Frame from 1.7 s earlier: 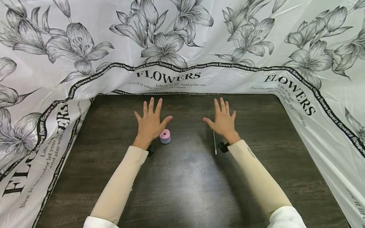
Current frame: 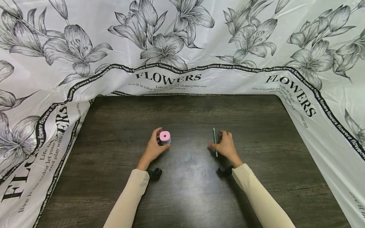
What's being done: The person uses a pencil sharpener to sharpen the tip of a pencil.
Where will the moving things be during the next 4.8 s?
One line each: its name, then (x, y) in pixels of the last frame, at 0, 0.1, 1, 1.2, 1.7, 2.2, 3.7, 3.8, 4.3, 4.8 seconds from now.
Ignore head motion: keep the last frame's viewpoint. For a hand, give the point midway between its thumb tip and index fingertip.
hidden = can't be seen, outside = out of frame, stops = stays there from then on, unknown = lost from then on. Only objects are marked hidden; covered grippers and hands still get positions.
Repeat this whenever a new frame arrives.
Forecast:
pink and lavender pencil sharpener: (165, 138) (165, 138) (165, 138) (163, 137) (161, 135) (160, 130) (177, 131) (178, 132) (178, 133) (177, 136)
green pencil: (216, 142) (216, 142) (215, 142) (214, 141) (217, 137) (216, 128) (193, 131) (194, 131) (193, 133) (192, 136)
left hand: (161, 136) (161, 137) (161, 138) (160, 137) (158, 135) (156, 130) (174, 131) (175, 131) (176, 133) (176, 137)
right hand: (211, 138) (211, 140) (212, 143) (212, 143) (217, 140) (215, 131) (193, 132) (193, 132) (191, 135) (188, 137)

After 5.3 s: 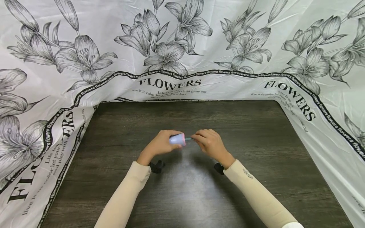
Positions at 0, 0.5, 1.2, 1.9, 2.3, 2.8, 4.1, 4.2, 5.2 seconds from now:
right hand: (189, 139) (189, 136) (188, 144) (189, 139) (188, 142) (187, 148) (187, 145) (188, 147) (188, 136)

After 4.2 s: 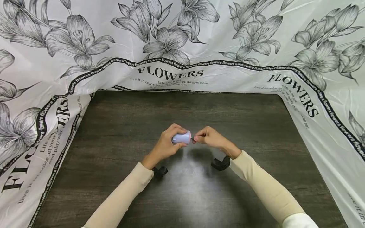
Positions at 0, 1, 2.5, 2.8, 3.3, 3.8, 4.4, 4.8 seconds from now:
pink and lavender pencil sharpener: (181, 137) (176, 135) stops
green pencil: (196, 139) (191, 133) (190, 133) (191, 137) (192, 133) (191, 130) (189, 132) (191, 135)
left hand: (183, 139) (176, 131) (174, 132) (178, 134) (176, 131) (174, 130) (173, 130) (176, 132)
right hand: (188, 141) (189, 130) (187, 131) (183, 137) (185, 134) (186, 129) (187, 130) (186, 135)

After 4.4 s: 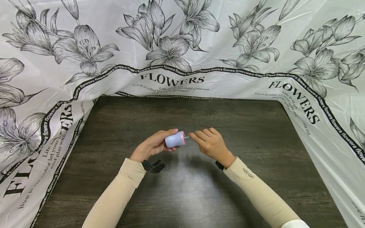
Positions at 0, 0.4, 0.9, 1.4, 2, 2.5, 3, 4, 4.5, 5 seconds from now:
left hand: (175, 135) (177, 137) (178, 139) (175, 137) (177, 142) (176, 138) (174, 135) (179, 140) (175, 134) (176, 138)
right hand: (188, 135) (187, 140) (188, 141) (186, 139) (186, 143) (186, 142) (188, 136) (185, 141) (187, 136) (187, 139)

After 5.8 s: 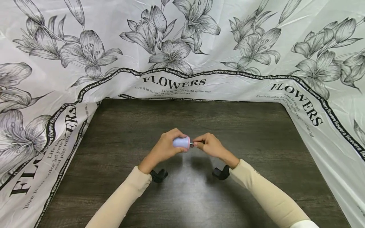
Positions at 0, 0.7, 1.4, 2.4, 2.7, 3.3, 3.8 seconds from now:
left hand: (183, 145) (182, 143) (177, 139) (181, 138) (179, 139) (182, 142) (183, 139)

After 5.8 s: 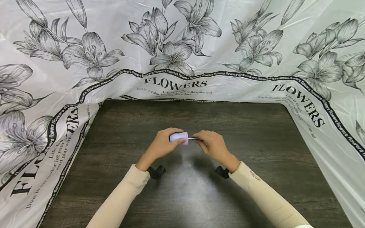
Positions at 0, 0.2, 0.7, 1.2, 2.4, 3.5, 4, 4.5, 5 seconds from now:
pink and lavender pencil sharpener: (179, 138) (178, 141) (179, 146) (181, 144) (178, 146) (181, 141) (177, 138) (176, 142) (182, 144)
green pencil: (195, 139) (193, 139) (193, 142) (196, 147) (192, 144) (194, 142) (192, 137) (191, 140) (196, 146)
left hand: (180, 137) (178, 137) (178, 142) (183, 146) (179, 144) (184, 142) (179, 137) (177, 140) (185, 145)

